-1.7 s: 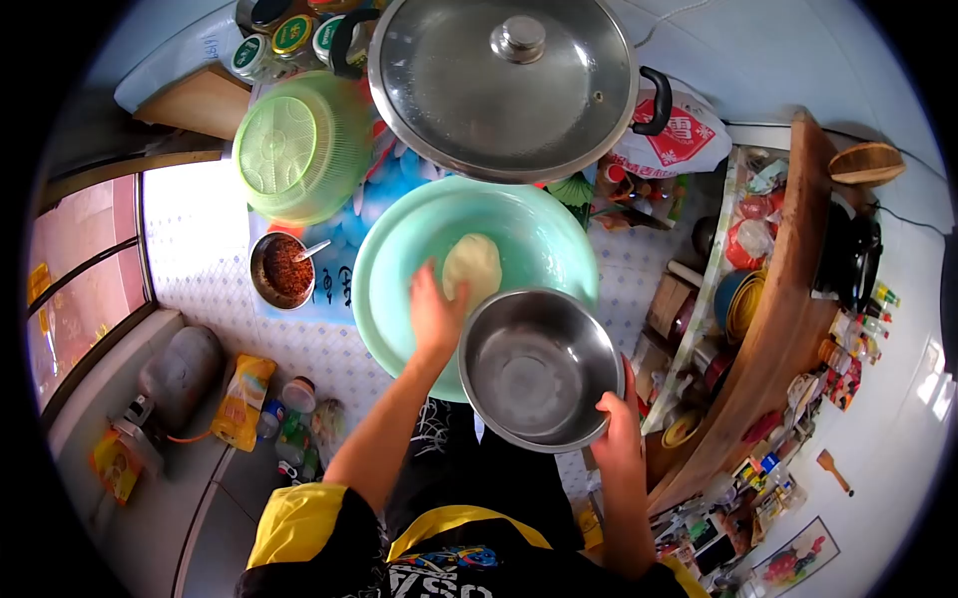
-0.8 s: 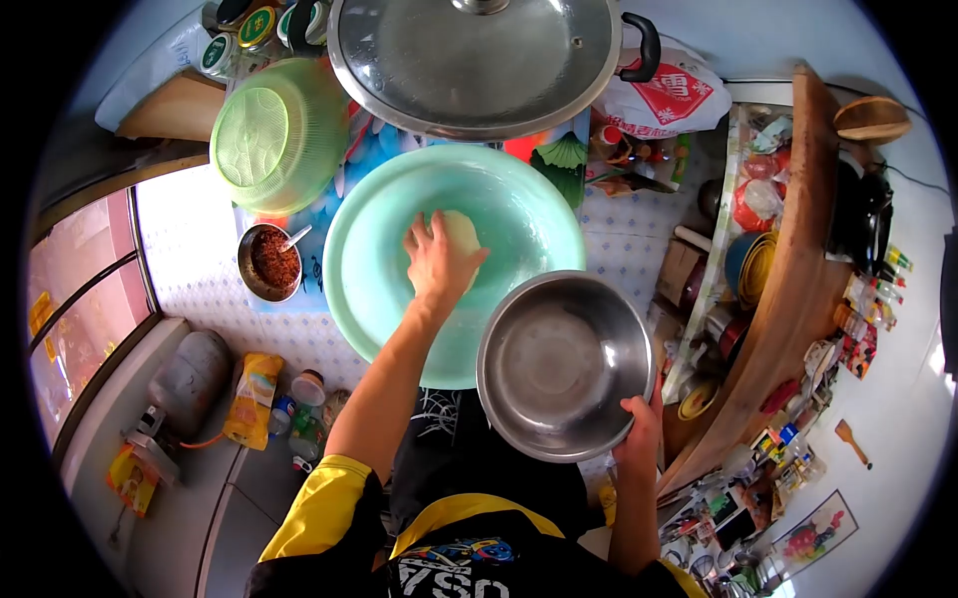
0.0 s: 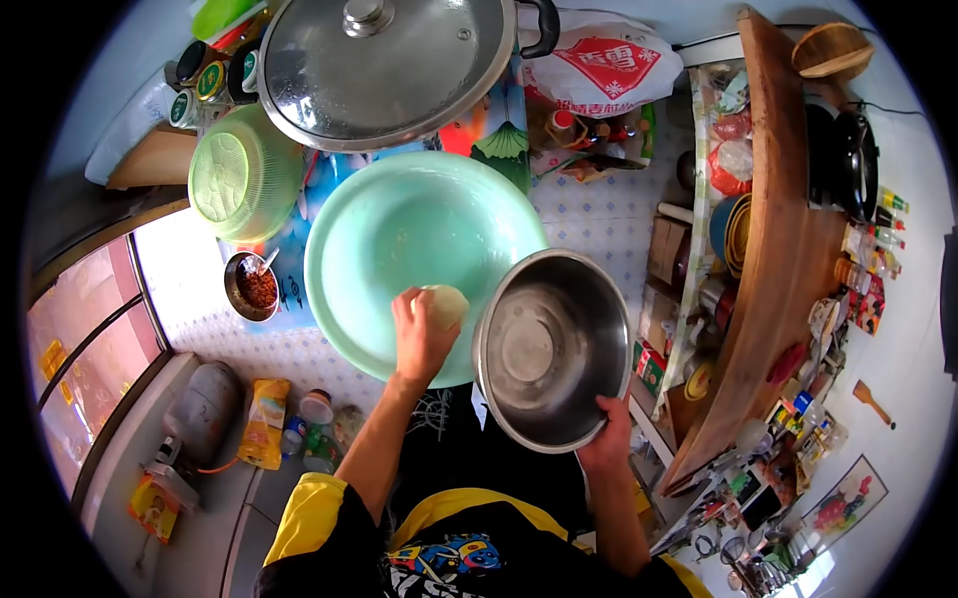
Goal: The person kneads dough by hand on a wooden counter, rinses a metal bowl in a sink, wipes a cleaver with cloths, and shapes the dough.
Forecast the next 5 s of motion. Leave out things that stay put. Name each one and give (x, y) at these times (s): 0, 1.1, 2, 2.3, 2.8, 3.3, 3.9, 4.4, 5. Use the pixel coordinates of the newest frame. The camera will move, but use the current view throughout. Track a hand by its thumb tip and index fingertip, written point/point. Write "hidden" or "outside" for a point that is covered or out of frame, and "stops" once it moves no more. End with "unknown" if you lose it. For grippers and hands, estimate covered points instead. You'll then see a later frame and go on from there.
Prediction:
pale dough lump: (439, 309) (648, 440) (787, 346) (785, 344) (786, 346) (784, 344) (783, 345) (779, 350) (766, 360)
stainless steel mixing bowl: (552, 350) (646, 389) hidden hidden hidden hidden hidden hidden hidden
red cloth: (787, 363) (787, 363) (790, 354) (780, 376) (769, 405) stops
bowl of tomato soup with chopsticks: (825, 318) (825, 318) (825, 318) (825, 318) (825, 318) (825, 319) (836, 299) stops
left hand: (452, 322)/(432, 289) (649, 421)/(661, 388) (786, 353)/(797, 340) (783, 353)/(793, 339) (783, 356)/(793, 341) (780, 354)/(792, 342) (781, 355)/(789, 342) (784, 330)/(780, 320) (776, 348)/(770, 347)
right hand: (600, 401)/(608, 364) (693, 378)/(677, 358) (789, 366)/(798, 363) (790, 380)/(791, 378) (800, 370)/(797, 367) (818, 338)/(822, 334) (829, 318)/(831, 317) (798, 344)/(796, 340) (777, 357)/(773, 359)

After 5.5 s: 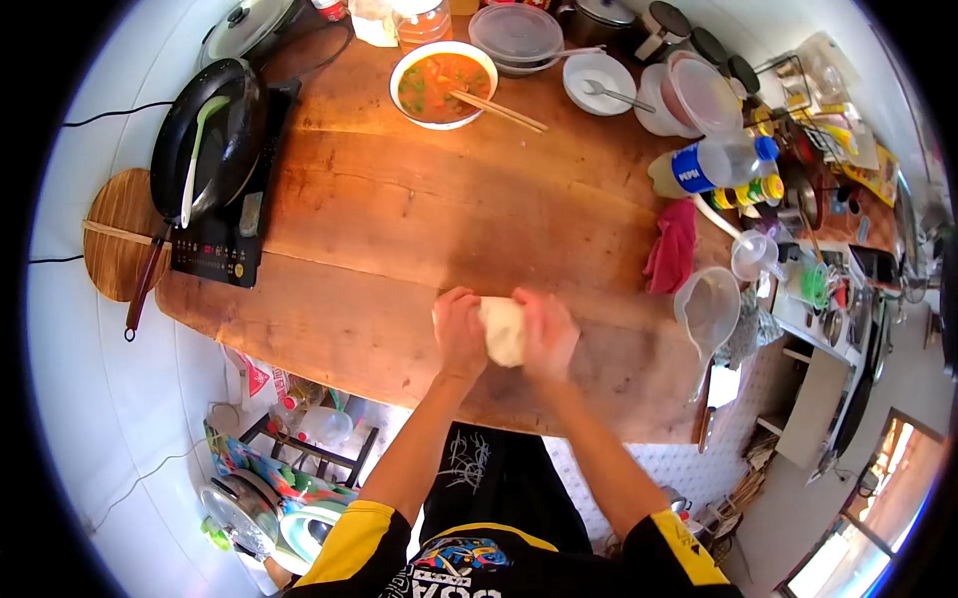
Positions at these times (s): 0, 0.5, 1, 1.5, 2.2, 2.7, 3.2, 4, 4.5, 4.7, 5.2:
pale dough lump: (501, 330) (466, 235) (518, 318) (524, 319) (578, 382) (543, 330) (576, 371) (540, 246) (661, 323) (666, 284) (636, 354)
left hand: (478, 308)/(482, 298) (512, 425)/(516, 412) (477, 260)/(475, 269) (514, 325)/(504, 312) (553, 349)/(548, 343) (552, 314)/(542, 311) (540, 268)/(535, 277) (481, 246)/(482, 247) (595, 314)/(598, 304) (599, 256)/(597, 259) (567, 318)/(566, 318)
right hand: (526, 304)/(523, 296) (444, 256)/(454, 259) (531, 283)/(532, 294) (511, 321)/(508, 303) (566, 344)/(560, 328) (568, 283)/(567, 290) (601, 292)/(597, 288) (498, 200)/(506, 221) (621, 295)/(613, 295) (630, 248)/(626, 254) (606, 319)/(592, 319)

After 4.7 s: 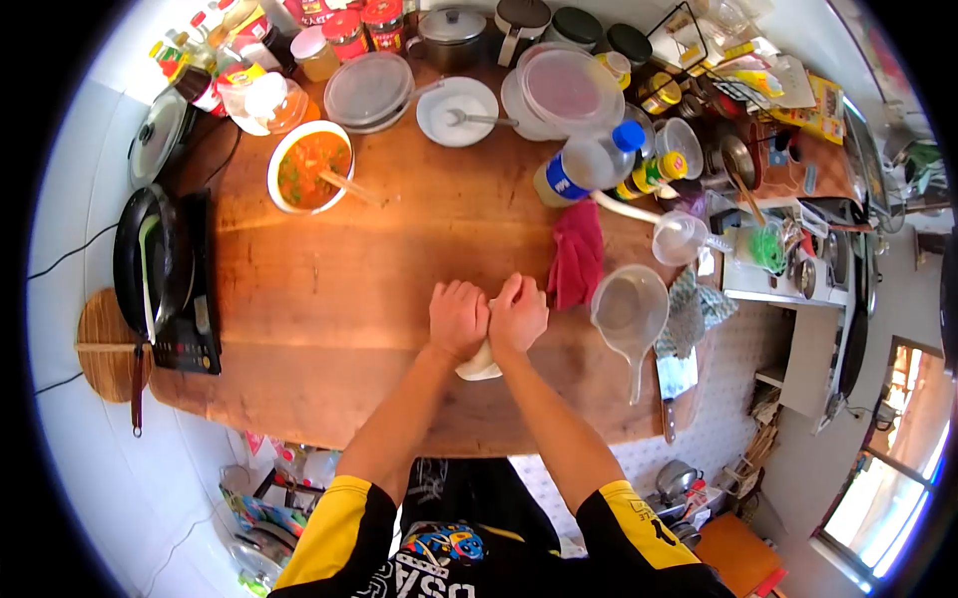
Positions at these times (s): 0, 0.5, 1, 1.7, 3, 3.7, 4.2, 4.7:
pale dough lump: (481, 350) (472, 415) (450, 372) (355, 300) (379, 580) hidden hidden hidden
left hand: (481, 295)/(482, 297) (463, 359)/(466, 358) (444, 306)/(440, 317) (384, 330)/(380, 319) outside outside outside outside
right hand: (515, 276)/(516, 282) (501, 354)/(490, 354) (473, 281)/(478, 294) (375, 280)/(385, 282) (432, 568)/(440, 566) outside outside outside

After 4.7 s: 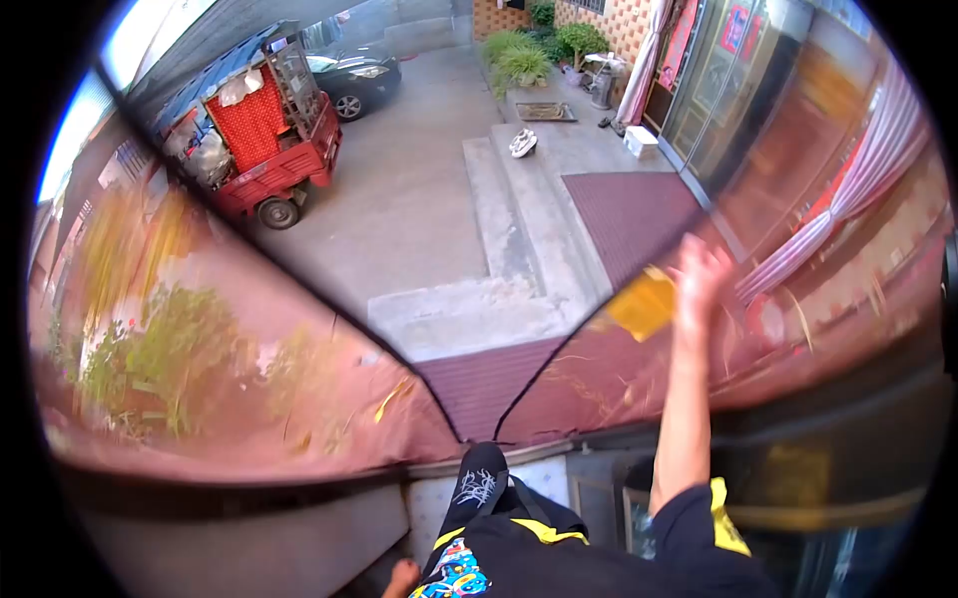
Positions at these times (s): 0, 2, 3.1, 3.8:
left hand: (415, 561)/(414, 566) (556, 88)/(558, 91) (548, 80)/(548, 82) (547, 102)/(549, 105)
right hand: (698, 243)/(710, 247) (627, 119)/(627, 123) (594, 85)/(596, 88) (580, 78)/(582, 79)

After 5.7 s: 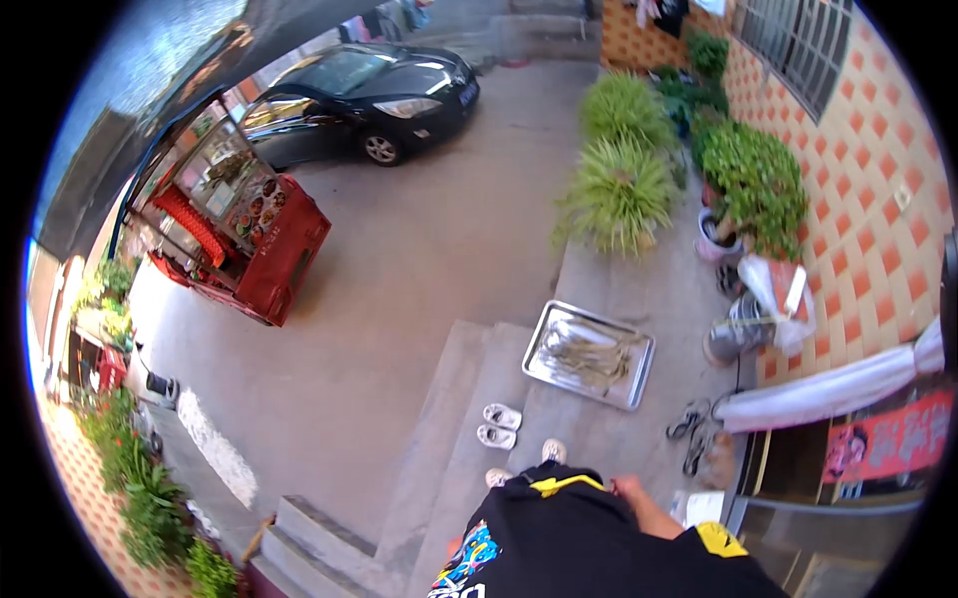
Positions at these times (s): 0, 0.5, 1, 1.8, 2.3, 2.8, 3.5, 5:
left hand: (464, 537)/(468, 537) (454, 511)/(457, 511) (455, 526)/(456, 526) (456, 548)/(460, 550) (448, 556)/(453, 556) unknown
right hand: (609, 479)/(606, 493) (625, 490)/(625, 499) (629, 485)/(629, 489) (609, 473)/(610, 473) (591, 521)/(591, 526) unknown

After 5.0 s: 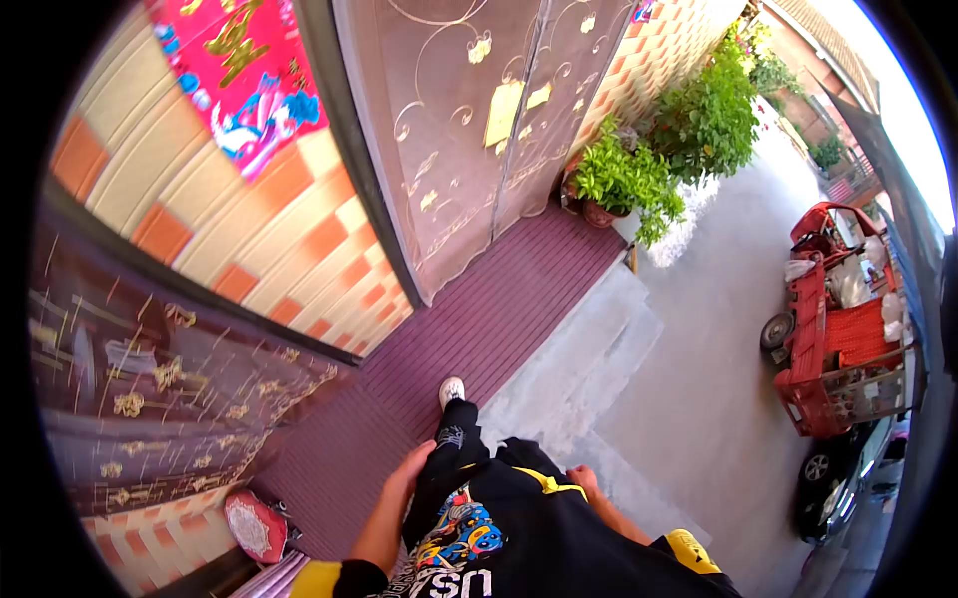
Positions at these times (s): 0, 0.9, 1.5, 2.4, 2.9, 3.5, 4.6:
pink mesh door curtain panel with large yellow patch: (442, 135) (234, 114) hidden hidden hidden hidden hidden
pink mesh door curtain panel with small yellow patch: (557, 105) (582, 22) hidden hidden hidden hidden hidden
left hand: (433, 442)/(440, 442) (453, 36)/(443, 33) (418, 89)/(420, 94) (384, 50)/(386, 51) (344, 15)/(345, 18) (312, 12)/(313, 13) (380, 3)/(382, 5)
right hand: (564, 468)/(569, 474) (506, 14)/(505, 5) outside outside (378, 0)/(382, 2) outside (328, 8)/(328, 8)

